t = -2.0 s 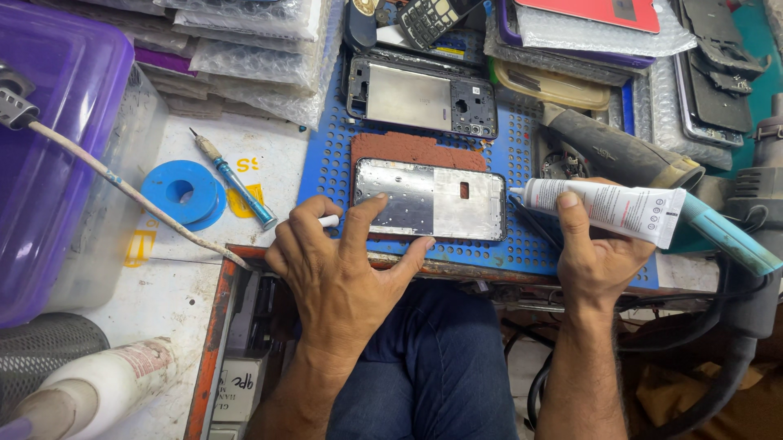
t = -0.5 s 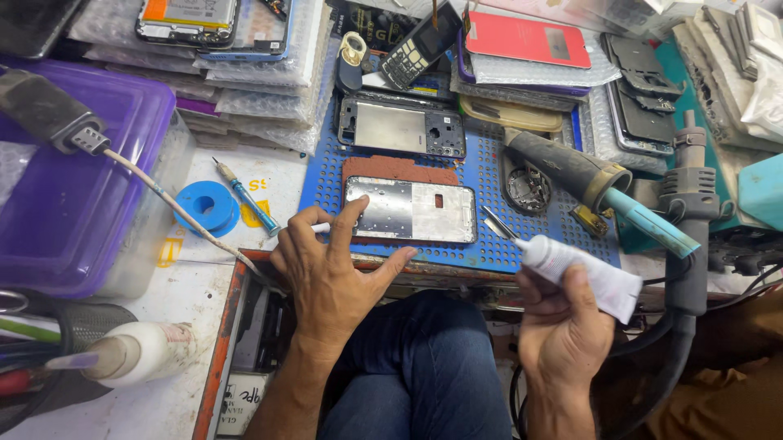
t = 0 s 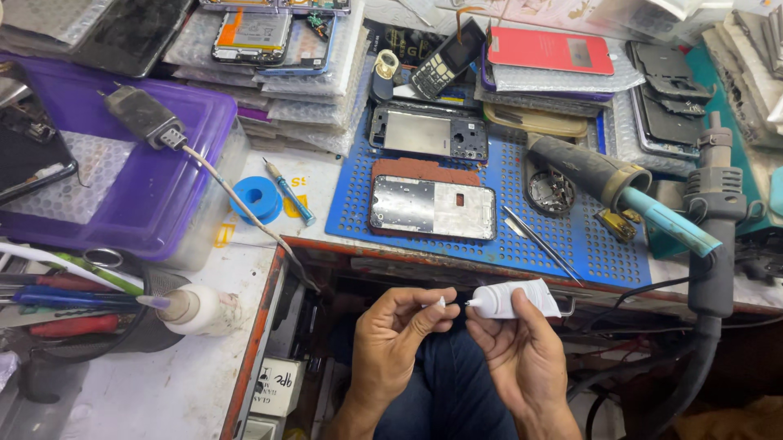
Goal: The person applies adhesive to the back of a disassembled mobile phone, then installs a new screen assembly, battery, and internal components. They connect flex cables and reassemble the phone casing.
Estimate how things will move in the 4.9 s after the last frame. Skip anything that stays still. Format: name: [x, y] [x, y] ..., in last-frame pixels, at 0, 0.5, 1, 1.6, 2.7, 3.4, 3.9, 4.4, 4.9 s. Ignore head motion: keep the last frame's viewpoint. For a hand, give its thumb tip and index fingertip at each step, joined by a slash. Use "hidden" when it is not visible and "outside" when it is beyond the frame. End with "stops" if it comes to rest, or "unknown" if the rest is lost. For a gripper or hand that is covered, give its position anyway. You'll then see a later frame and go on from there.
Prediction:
white glue tube: [511, 299] [513, 298] [513, 298] [509, 265] [307, 201] stops
small white tube cap: [440, 302] [448, 317] [443, 313] [432, 267] [319, 249] stops
replacement screen with red backing: [551, 51] [551, 51] [551, 51] [551, 51] [551, 51] [542, 51] [544, 34] [491, 130] [482, 286]
left hand: [436, 305]/[438, 289] [437, 313]/[447, 305] [437, 311]/[443, 302] [442, 279]/[435, 249] [417, 331]/[391, 319] [428, 325]/[423, 314] [431, 321]/[425, 310] [432, 178]/[407, 128] [432, 222]/[446, 194]
right hand: [525, 296]/[499, 284] [520, 290]/[495, 284] [519, 293]/[494, 287] [499, 259]/[493, 248] [306, 190]/[333, 165] [530, 79]/[534, 31] [555, 40]/[547, 29] [495, 164]/[488, 113] [477, 274]/[472, 240]

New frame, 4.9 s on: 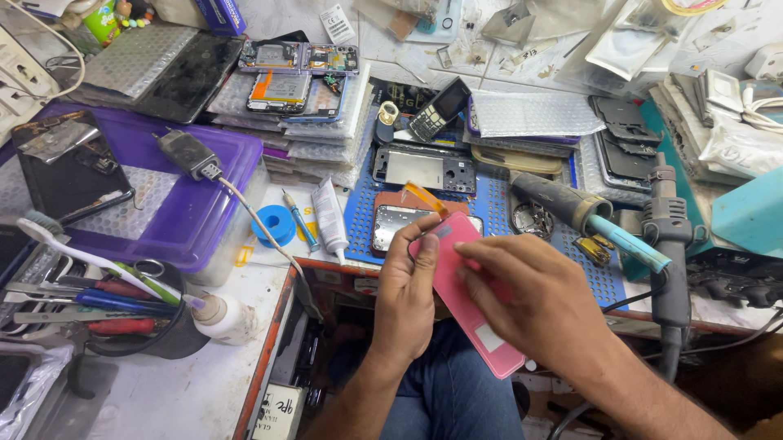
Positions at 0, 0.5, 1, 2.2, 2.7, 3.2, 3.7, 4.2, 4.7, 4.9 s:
replacement screen with red backing: [475, 297] [482, 339] [472, 345] [470, 344] [474, 343] [477, 343] [470, 340] [469, 350] [465, 322] [467, 321]
left hand: [429, 238]/[441, 217] [451, 263]/[461, 256] [463, 278]/[466, 259] [469, 287]/[471, 267] [471, 288]/[473, 270] [472, 287]/[471, 266] [468, 285]/[461, 254] [460, 283]/[455, 256] [463, 287]/[448, 251] [463, 289]/[454, 256]
right hand: [466, 278]/[460, 248] [477, 256]/[487, 217] [478, 263]/[522, 236] [480, 274]/[536, 262] [480, 279]/[551, 249] [478, 279]/[552, 241] [475, 291]/[544, 216] [550, 265]/[566, 201] [491, 325]/[486, 316] [491, 320]/[485, 302]

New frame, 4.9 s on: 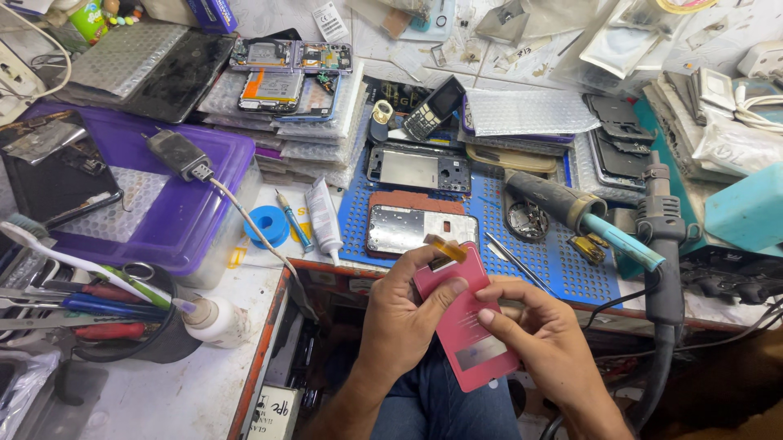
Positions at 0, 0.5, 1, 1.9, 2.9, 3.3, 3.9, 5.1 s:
replacement screen with red backing: [466, 318] [461, 316] [458, 317] [456, 326] [456, 328] [454, 329] [455, 330] [473, 322]
left hand: [462, 285]/[452, 252] [466, 292]/[452, 250] [462, 295]/[446, 256] [444, 276]/[444, 264] [448, 280]/[429, 256] [450, 284]/[423, 253] [444, 285]/[413, 247] [460, 350]/[455, 326]
right hand: [489, 316]/[483, 298] [523, 285]/[483, 299] [480, 306]/[472, 305] [467, 318]/[467, 316] [487, 299]/[491, 285] [474, 286]/[470, 282] [478, 290]/[473, 280] [523, 285]/[516, 278]

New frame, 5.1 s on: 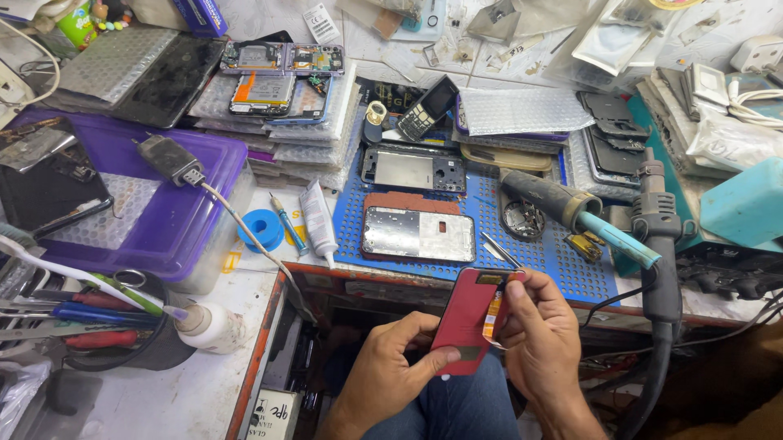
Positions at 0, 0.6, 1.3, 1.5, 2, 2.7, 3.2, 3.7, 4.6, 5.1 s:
phone midframe with silver plate: [418, 235] [418, 235] [422, 229] [435, 222] [435, 223] [433, 227] [435, 233] stops
replacement screen with red backing: [470, 321] [470, 260] [524, 179] [530, 181] [521, 188] [463, 230] [445, 225] [444, 227] stops
left hand: [457, 350]/[452, 326] [424, 294]/[427, 196] [389, 256]/[390, 175] [416, 248]/[402, 154] [412, 224]/[389, 142] [406, 217]/[388, 141] [410, 213]/[394, 147] [412, 213]/[396, 151] stops
right hand: [520, 284]/[513, 277] [494, 312]/[491, 272] [526, 217]/[517, 179] [530, 216]/[522, 179] [522, 227]/[516, 187] [484, 287]/[480, 229] [466, 279]/[463, 225] [460, 280]/[456, 224] [456, 281]/[453, 228] [454, 287]/[451, 230]

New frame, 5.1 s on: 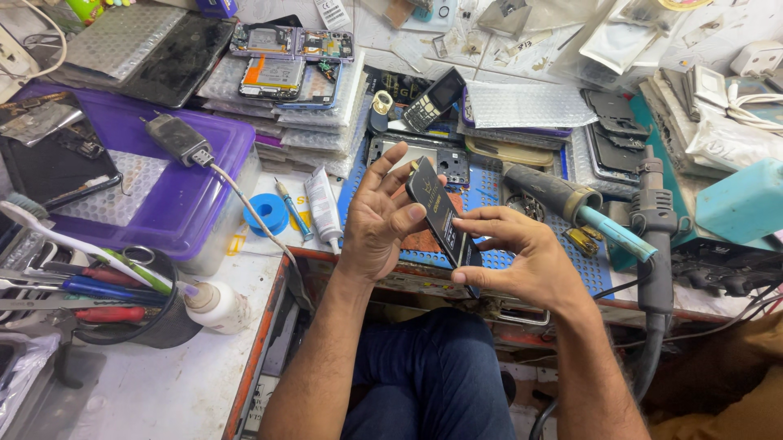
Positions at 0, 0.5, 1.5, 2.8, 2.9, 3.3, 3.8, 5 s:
phone midframe with silver plate: [440, 227] [431, 209] [428, 212] [422, 208] [418, 211] [417, 210] [403, 206] [403, 206]
replacement screen with red backing: [444, 224] [431, 207] [428, 211] [422, 210] [418, 213] [417, 212] [403, 208] [403, 208]
left hand: [421, 209]/[405, 146] [421, 200]/[392, 150] [395, 192]/[381, 155] [395, 224]/[390, 199] [400, 231]/[391, 207] [400, 234]/[389, 212] [397, 234]/[388, 210] [399, 233]/[396, 213]
right hand: [456, 280]/[454, 223] [436, 261]/[466, 193] [483, 250]/[488, 232] [473, 234]/[472, 221] [472, 243]/[468, 225] [459, 239]/[458, 221] [412, 225]/[407, 211] [417, 227]/[410, 212]

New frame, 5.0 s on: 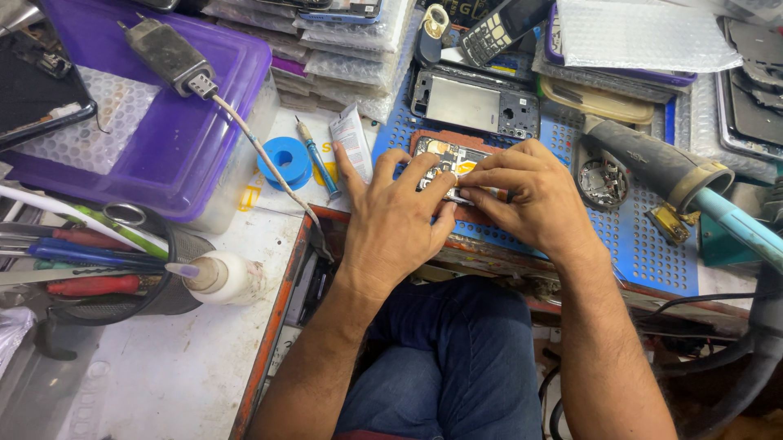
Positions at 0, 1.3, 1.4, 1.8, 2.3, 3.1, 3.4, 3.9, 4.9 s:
left hand: [452, 207]/[450, 180] [454, 211]/[446, 163] [454, 211]/[444, 162] [454, 211]/[444, 168] [454, 212]/[443, 170] [452, 212]/[438, 173] stops
right hand: [472, 199]/[467, 179] [494, 224]/[489, 198] [488, 226]/[482, 196] [479, 229]/[470, 192] [472, 227]/[464, 192] [472, 228]/[460, 193] [468, 222]/[459, 189] [473, 222]/[458, 191] [466, 222]/[455, 190]

